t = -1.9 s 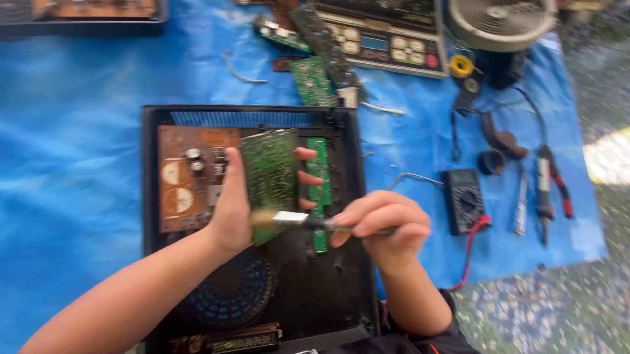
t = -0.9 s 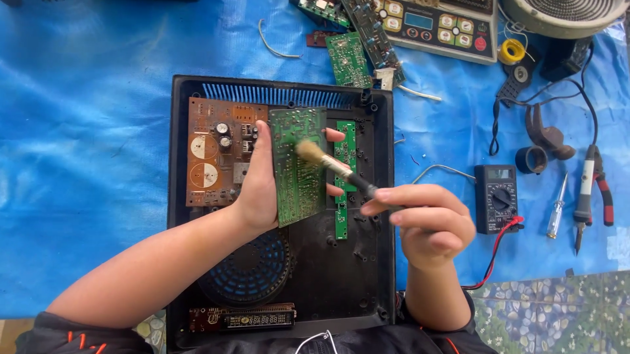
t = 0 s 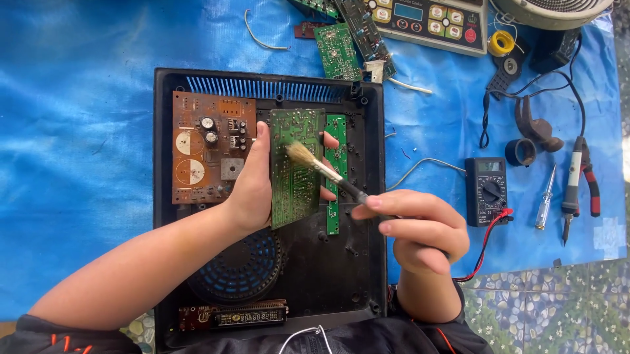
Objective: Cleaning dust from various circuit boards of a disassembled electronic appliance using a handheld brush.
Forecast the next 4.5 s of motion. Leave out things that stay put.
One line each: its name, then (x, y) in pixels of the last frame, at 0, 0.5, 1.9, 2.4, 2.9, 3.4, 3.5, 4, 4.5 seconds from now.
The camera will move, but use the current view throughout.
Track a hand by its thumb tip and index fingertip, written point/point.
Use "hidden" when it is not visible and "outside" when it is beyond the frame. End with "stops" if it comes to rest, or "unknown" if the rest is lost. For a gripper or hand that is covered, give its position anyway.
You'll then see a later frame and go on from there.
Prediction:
paintbrush with grey-black handle: (361, 198) (374, 175) (374, 202) (361, 198) (368, 200) (373, 177) (369, 201) (366, 186) (371, 187)
brown circuit board with green underside: (295, 167) (292, 163) (283, 152) (281, 154) (282, 154) (290, 158) (291, 159) (291, 156) (287, 153)
left hand: (261, 120)/(334, 140) (257, 119)/(331, 134) (244, 112)/(324, 122) (242, 116)/(326, 131) (241, 119)/(326, 128) (253, 122)/(327, 125) (253, 121)/(330, 128) (252, 118)/(329, 130) (247, 115)/(326, 127)
right hand: (445, 277)/(382, 240) (441, 245)/(390, 209) (464, 257)/(400, 221) (383, 223)/(388, 211) (393, 233)/(393, 227) (392, 221)/(385, 223) (397, 230)/(391, 221) (390, 225)/(382, 226) (398, 223)/(397, 223)

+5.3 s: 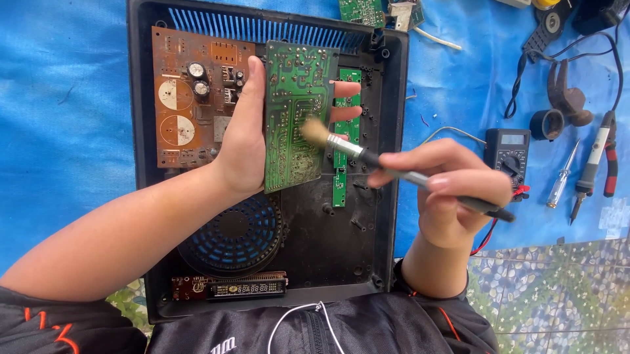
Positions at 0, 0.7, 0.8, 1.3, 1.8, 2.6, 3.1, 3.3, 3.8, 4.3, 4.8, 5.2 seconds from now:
paintbrush with grey-black handle: (398, 170) (407, 157) (399, 180) (411, 154) (402, 141) (403, 178) (402, 160) (404, 160) (399, 166) (405, 187) (394, 154) (378, 205)
brown circuit board with green underside: (298, 115) (300, 115) (300, 116) (301, 117) (302, 118) (302, 117) (304, 117) (305, 118) (302, 117) (307, 119) (312, 127) (312, 125)
left hand: (254, 62)/(346, 84) (258, 63)/(351, 84) (258, 63)/(348, 82) (261, 66)/(345, 74) (264, 67)/(350, 80) (261, 63)/(354, 78) (264, 65)/(352, 74) (264, 66)/(354, 76) (259, 64)/(353, 78) (266, 66)/(352, 78) (276, 73)/(353, 86) (264, 69)/(358, 107)
right hand: (445, 199)/(445, 187) (441, 210)/(434, 196) (439, 213)/(435, 197) (445, 198)/(444, 187) (438, 195)/(425, 188) (458, 216)/(446, 202) (438, 225)/(433, 213) (442, 219)/(431, 204) (446, 213)/(436, 204) (469, 213)/(447, 191) (417, 227)/(410, 229) (402, 244)/(420, 242)

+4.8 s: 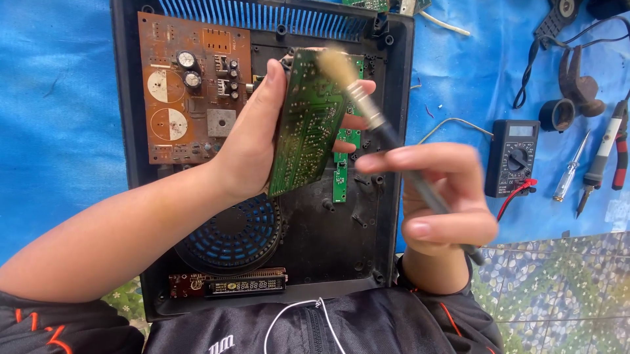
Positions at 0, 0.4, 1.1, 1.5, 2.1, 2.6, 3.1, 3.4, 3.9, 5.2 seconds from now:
paintbrush with grey-black handle: (398, 152) (379, 206) (399, 195) (414, 206) (397, 199) (438, 194) (398, 192) (489, 193) (393, 218) (400, 183)
brown circuit board with green underside: (309, 122) (310, 120) (292, 96) (293, 90) (337, 83) (332, 105) (287, 106) (295, 119) stops
left hand: (270, 64)/(354, 76) (256, 59)/(359, 99) (236, 34)/(350, 72) (239, 30)/outside (276, 70)/outside (225, 86)/(311, 24) (196, 34)/(345, 25) (216, 53)/(359, 62) (232, 69)/(348, 67) (226, 91)/(340, 72)
right hand: (421, 231)/(414, 233) (405, 248)/(424, 246) (452, 244)/(429, 229) (390, 237)/(389, 211) (367, 167)/(377, 136) (415, 176)/(395, 129) (423, 180)/(376, 153) (588, 289)/(531, 190) (461, 292)/(404, 233) (490, 237)/(419, 197)

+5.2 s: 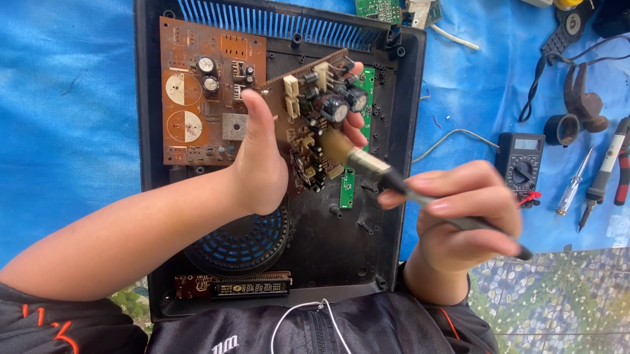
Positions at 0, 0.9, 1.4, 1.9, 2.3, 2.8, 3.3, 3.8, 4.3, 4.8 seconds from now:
paintbrush with grey-black handle: (413, 194) (399, 219) (390, 228) (401, 212) (397, 232) (385, 204) (419, 177) (488, 167) (480, 175) (421, 214)
brown circuit board with green underside: (313, 124) (325, 116) (304, 102) (321, 117) (309, 107) (326, 119) (338, 126) (348, 131) (338, 132) (327, 121)
left hand: (251, 100)/(357, 84) (285, 106)/(351, 71) (249, 94)/(336, 91) (276, 130)/(327, 59) (267, 121)/(315, 45) (289, 131)/(333, 62) (297, 117)/(365, 122) (322, 132)/(373, 83) (289, 87)/(380, 129) (274, 75)/(361, 71)
right hand: (503, 250)/(431, 208) (451, 260)/(424, 237) (430, 265)/(407, 238) (451, 269)/(429, 240) (451, 265)/(417, 241) (425, 268)/(403, 243) (487, 243)/(469, 217) (571, 207)/(532, 184) (550, 224)/(522, 195) (476, 259)/(439, 230)

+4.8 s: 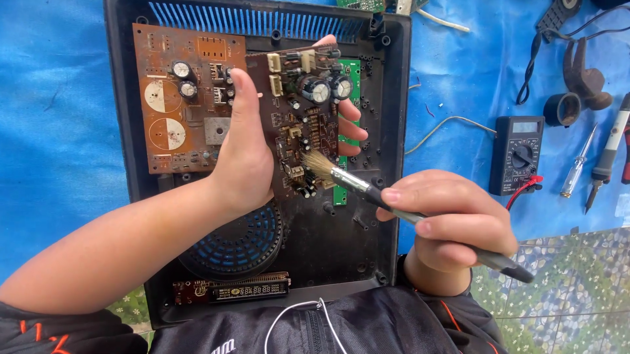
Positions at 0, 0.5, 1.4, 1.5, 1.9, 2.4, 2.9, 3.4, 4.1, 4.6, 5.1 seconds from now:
paintbrush with grey-black handle: (404, 210) (411, 217) (406, 335) (404, 339) (440, 350) (440, 323) (401, 258) (386, 249) (391, 259) (403, 264) (417, 261)
brown circuit board with green underside: (301, 120) (297, 119) (308, 327) (319, 335) (370, 328) (373, 297) (332, 267) (327, 267) (325, 262) (329, 263) (331, 267)
left hand: (235, 77)/(334, 64) (226, 74)/(317, 38) outside/(339, 310) outside/(347, 324) outside/(391, 299) (343, 319)/(349, 308) (266, 299)/(269, 274) (279, 272)/(288, 262) (282, 275)/(294, 268) (279, 270)/(289, 269) (198, 283)/(233, 276)
right hand: (460, 255)/(424, 226) (464, 234)/(429, 220) (375, 346)/(368, 298) (374, 345)/(369, 303) (393, 340)/(401, 342) (411, 313)/(405, 301) (382, 266)/(361, 264) (357, 261)/(339, 249) (364, 263)/(334, 248) (387, 274)/(339, 254) (383, 242)/(359, 241)

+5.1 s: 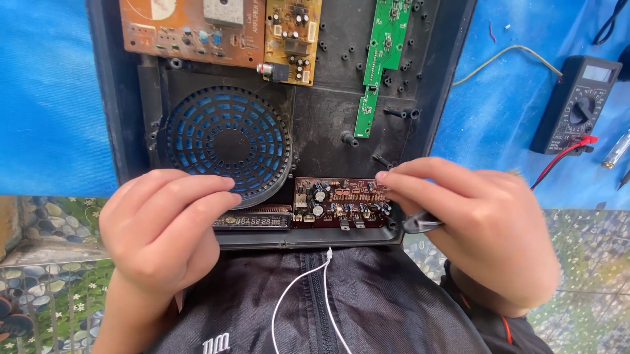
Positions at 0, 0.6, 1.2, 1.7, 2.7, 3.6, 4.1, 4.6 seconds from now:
paintbrush with grey-black handle: (458, 208) (383, 63) (459, 107) (395, 203) (417, 204) (395, 216) (434, 177) (386, 51)
small yellow circuit board with RCA jacks: (291, 36) (290, 24) (313, 70) (256, 181) (252, 156) (271, 182) (312, 121) (298, 5)
left hand: (190, 198)/(233, 198) (186, 191)/(220, 199) (195, 193)/(246, 132) (152, 150)/(303, 73) (183, 115)/(290, 114) (197, 129)/(339, 98) (211, 169)/(268, 102) (83, 146)/(56, 82)
right hand: (416, 184)/(388, 179) (316, 71)/(306, 30) (355, 116)/(346, 96) (326, 228)/(307, 201) (543, 266)/(437, 219) (310, 234)/(294, 207) (340, 162)/(337, 151) (334, 50)/(318, 45)

